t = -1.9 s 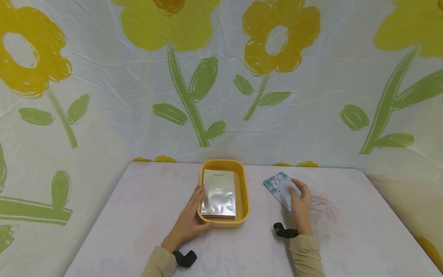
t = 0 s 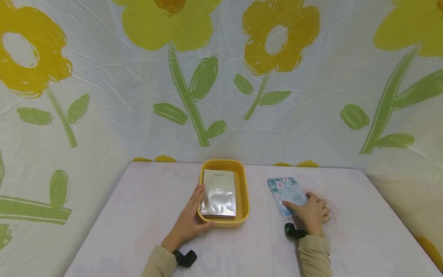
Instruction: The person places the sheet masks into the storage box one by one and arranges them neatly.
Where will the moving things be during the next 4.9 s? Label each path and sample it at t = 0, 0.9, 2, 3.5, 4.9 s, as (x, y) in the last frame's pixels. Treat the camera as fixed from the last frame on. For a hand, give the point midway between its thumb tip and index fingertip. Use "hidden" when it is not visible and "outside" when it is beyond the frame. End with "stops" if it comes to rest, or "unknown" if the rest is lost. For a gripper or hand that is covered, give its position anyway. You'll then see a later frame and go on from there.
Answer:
blue floral sheet mask packet: (288, 196) (288, 197) (285, 194) (251, 179) (221, 192)
right hand: (304, 199) (310, 200) (305, 191) (272, 182) (241, 191)

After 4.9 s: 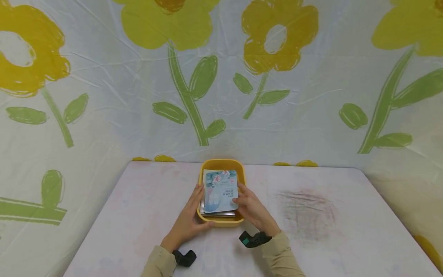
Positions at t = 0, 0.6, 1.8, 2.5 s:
right hand: (241, 190) (242, 190) (220, 193) (218, 192)

